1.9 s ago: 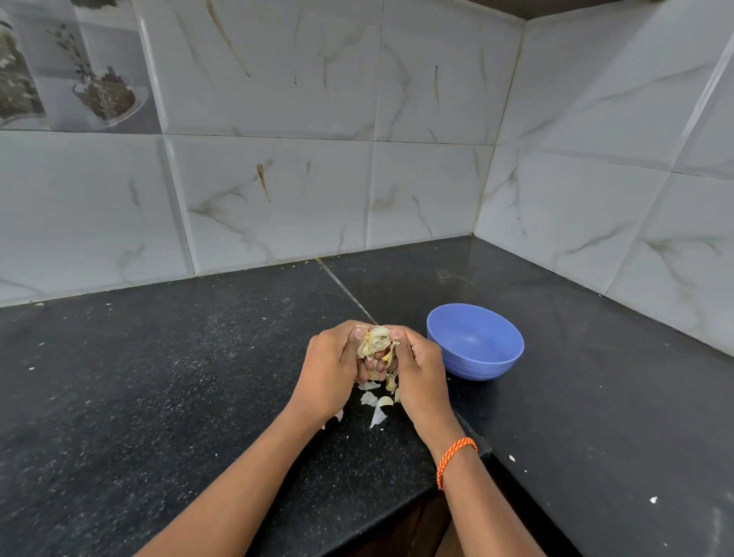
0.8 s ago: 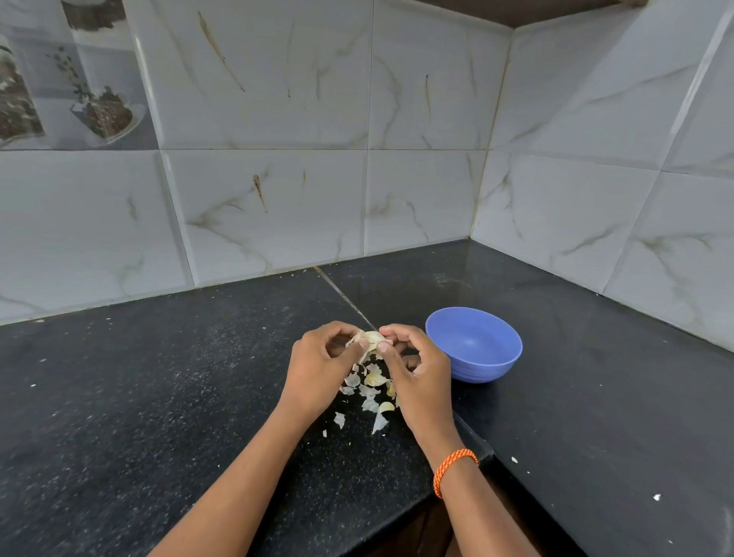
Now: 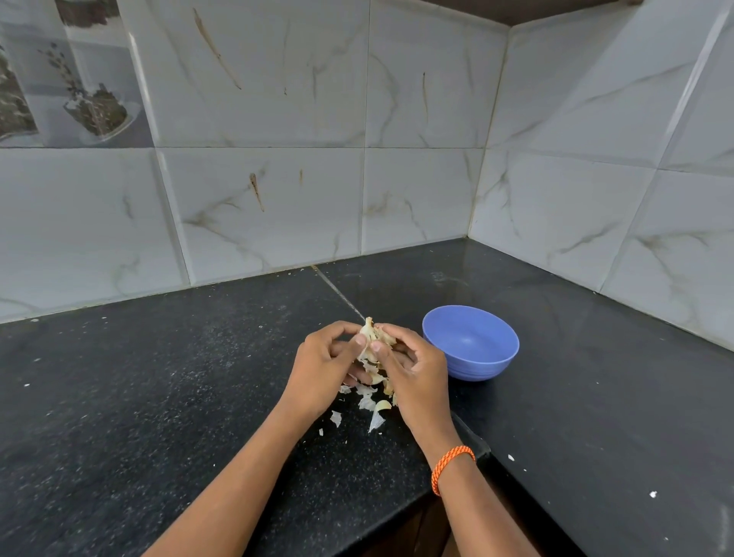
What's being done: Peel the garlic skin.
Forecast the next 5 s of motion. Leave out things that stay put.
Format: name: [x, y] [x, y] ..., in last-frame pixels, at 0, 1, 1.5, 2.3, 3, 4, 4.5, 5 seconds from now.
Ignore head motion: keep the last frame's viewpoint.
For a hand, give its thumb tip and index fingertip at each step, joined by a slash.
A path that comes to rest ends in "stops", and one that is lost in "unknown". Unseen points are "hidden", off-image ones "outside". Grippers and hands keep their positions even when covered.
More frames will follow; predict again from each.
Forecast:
garlic with papery skin: [370, 338] [371, 355] [365, 351] [354, 340] [356, 331] [346, 329] [351, 332] [336, 330]
left hand: [364, 335]/[371, 334] [363, 339]/[359, 358] [355, 338]/[357, 354] [344, 324]/[352, 321] [356, 323]/[356, 333] [329, 318]/[344, 321] [333, 322]/[355, 327] [321, 325]/[343, 325]
right hand: [376, 341]/[379, 324] [369, 347]/[375, 332] [373, 348]/[374, 332] [390, 338]/[380, 327] [366, 327]/[360, 323] [371, 331]/[370, 320] [383, 340]/[381, 335] [398, 343]/[388, 340]

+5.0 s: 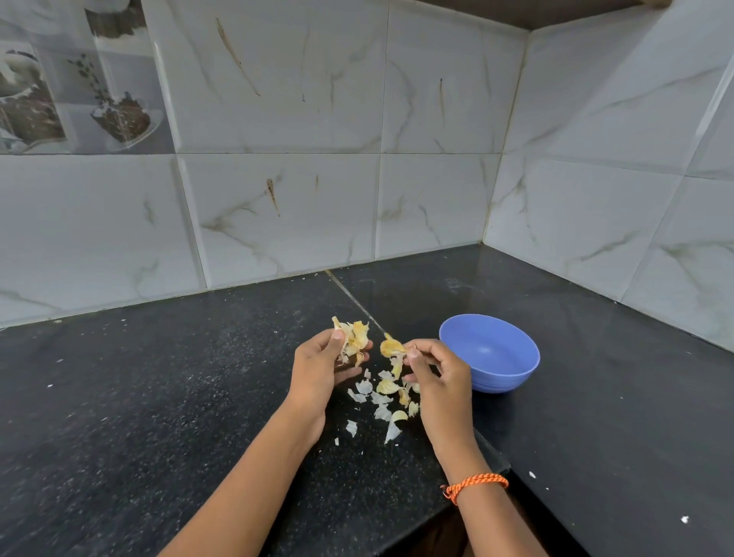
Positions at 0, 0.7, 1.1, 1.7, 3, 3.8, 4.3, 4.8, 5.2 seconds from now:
garlic with papery skin: [352, 338] [368, 343] [376, 334] [373, 336] [385, 346] stops
left hand: [337, 333]/[359, 333] [361, 333]/[373, 316] [375, 342]/[364, 308] [373, 332]/[365, 353] [375, 346]/[367, 361] [370, 347]/[378, 354] [377, 350]/[365, 353] [378, 344]/[389, 357] [390, 356]/[388, 338]
right hand: [415, 352]/[405, 350] [386, 334]/[376, 312] [393, 330]/[392, 321] [391, 335]/[383, 324] [406, 341]/[397, 333] [407, 343]/[399, 335] [406, 344]/[399, 336] [404, 348]/[398, 336] [397, 354]/[394, 344]

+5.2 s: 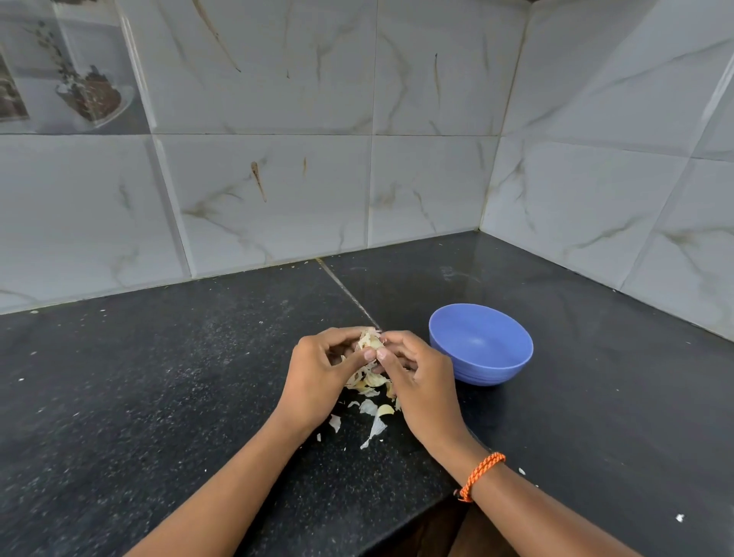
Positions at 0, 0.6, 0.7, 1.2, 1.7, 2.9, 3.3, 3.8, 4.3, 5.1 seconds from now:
garlic with papery skin: [370, 342] [367, 333] [367, 333] [368, 329] [375, 332] [378, 328] [373, 336] [370, 334] [378, 343] [356, 345]
left hand: [375, 348]/[374, 329] [369, 336]/[378, 325] [368, 338]/[379, 330] [359, 326]/[373, 313] [366, 335]/[369, 334] [367, 346]/[367, 323] [362, 330]/[367, 333] [346, 334]/[363, 329] [368, 322]/[375, 330] [330, 320]/[352, 333]
right hand: [382, 347]/[380, 336] [382, 337]/[372, 321] [382, 338]/[372, 324] [383, 336]/[379, 309] [384, 338]/[379, 326] [388, 334]/[387, 330] [382, 338]/[380, 340] [384, 337]/[380, 340] [377, 349]/[377, 329] [366, 355]/[366, 357]

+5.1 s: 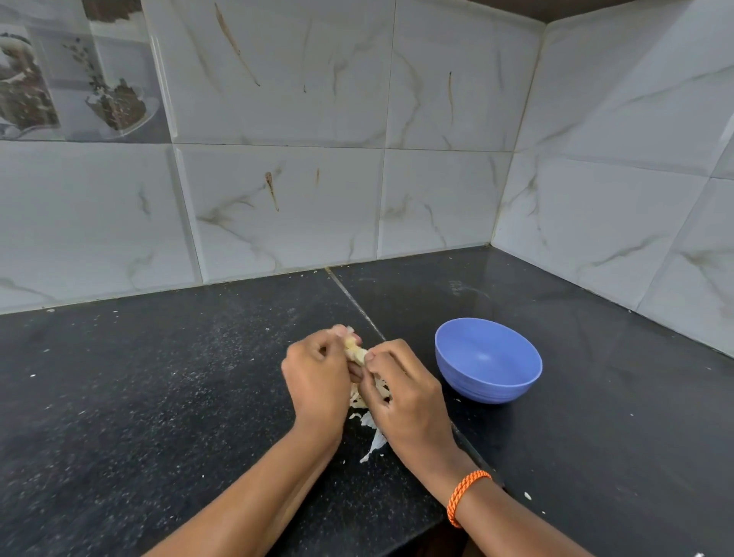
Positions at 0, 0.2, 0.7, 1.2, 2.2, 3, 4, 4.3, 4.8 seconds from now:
garlic with papery skin: [359, 355] [365, 358] [385, 354] [384, 353] [379, 344] [382, 341] [382, 336] [381, 341] [377, 334]
left hand: [334, 329]/[355, 343] [333, 314]/[352, 326] [351, 327]/[360, 338] [362, 346]/[369, 326] [382, 345]/[384, 349] [380, 341]/[389, 345] [374, 339]/[383, 343] [371, 346]/[387, 353] [373, 339]/[384, 341]
right hand: [369, 366]/[369, 368] [368, 367]/[370, 359] [385, 362]/[388, 354] [386, 359]/[382, 341] [397, 343]/[391, 342] [397, 341]/[392, 344] [399, 338]/[391, 334] [400, 340]/[391, 345] [400, 337]/[390, 340]

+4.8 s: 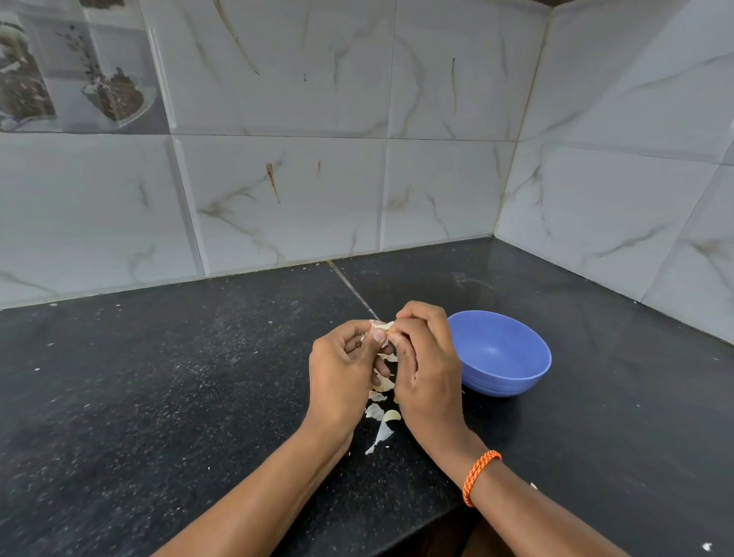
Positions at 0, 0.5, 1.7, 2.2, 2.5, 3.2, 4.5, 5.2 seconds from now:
garlic with papery skin: [382, 326] [376, 333] [371, 346] [354, 334] [340, 328] [361, 340] [358, 337] [371, 341]
left hand: [378, 330]/[388, 333] [384, 341]/[372, 326] [371, 344]/[387, 362] [346, 326]/[361, 339] [335, 326]/[340, 319] [358, 337]/[362, 311] [349, 336]/[354, 314] [369, 341]/[361, 305]
right hand: [405, 329]/[395, 332] [394, 321]/[384, 317] [379, 343]/[375, 357] [373, 345]/[366, 352] [375, 352]/[374, 347] [387, 348]/[379, 329] [383, 351]/[379, 317] [376, 344]/[374, 336]

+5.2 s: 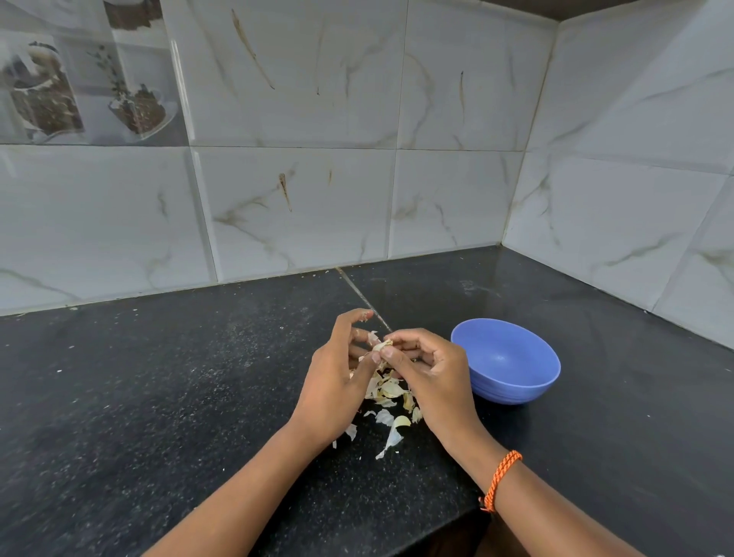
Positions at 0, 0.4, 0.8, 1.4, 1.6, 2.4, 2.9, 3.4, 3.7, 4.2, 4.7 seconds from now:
garlic with papery skin: [382, 347] [384, 354] [386, 354] [390, 353] [391, 352] hidden hidden [400, 354] [389, 372] [393, 380] hidden
left hand: [380, 347]/[372, 312] [359, 339]/[366, 328] [373, 348]/[372, 354] [362, 343]/[373, 332] [364, 340]/[370, 352] [376, 348]/[362, 290] [360, 321]/[367, 318] [357, 331]/[374, 326] [366, 334]/[370, 314] [357, 331]/[364, 312] [349, 316]/[362, 304]
right hand: [387, 350]/[385, 343] [394, 350]/[390, 343] [395, 351]/[391, 345] [398, 350]/[395, 343] [400, 347]/[396, 341] [392, 366]/[367, 342] [396, 354]/[382, 339] [402, 346]/[392, 324] [387, 362]/[376, 324] [391, 365]/[383, 323] [393, 362]/[376, 351]

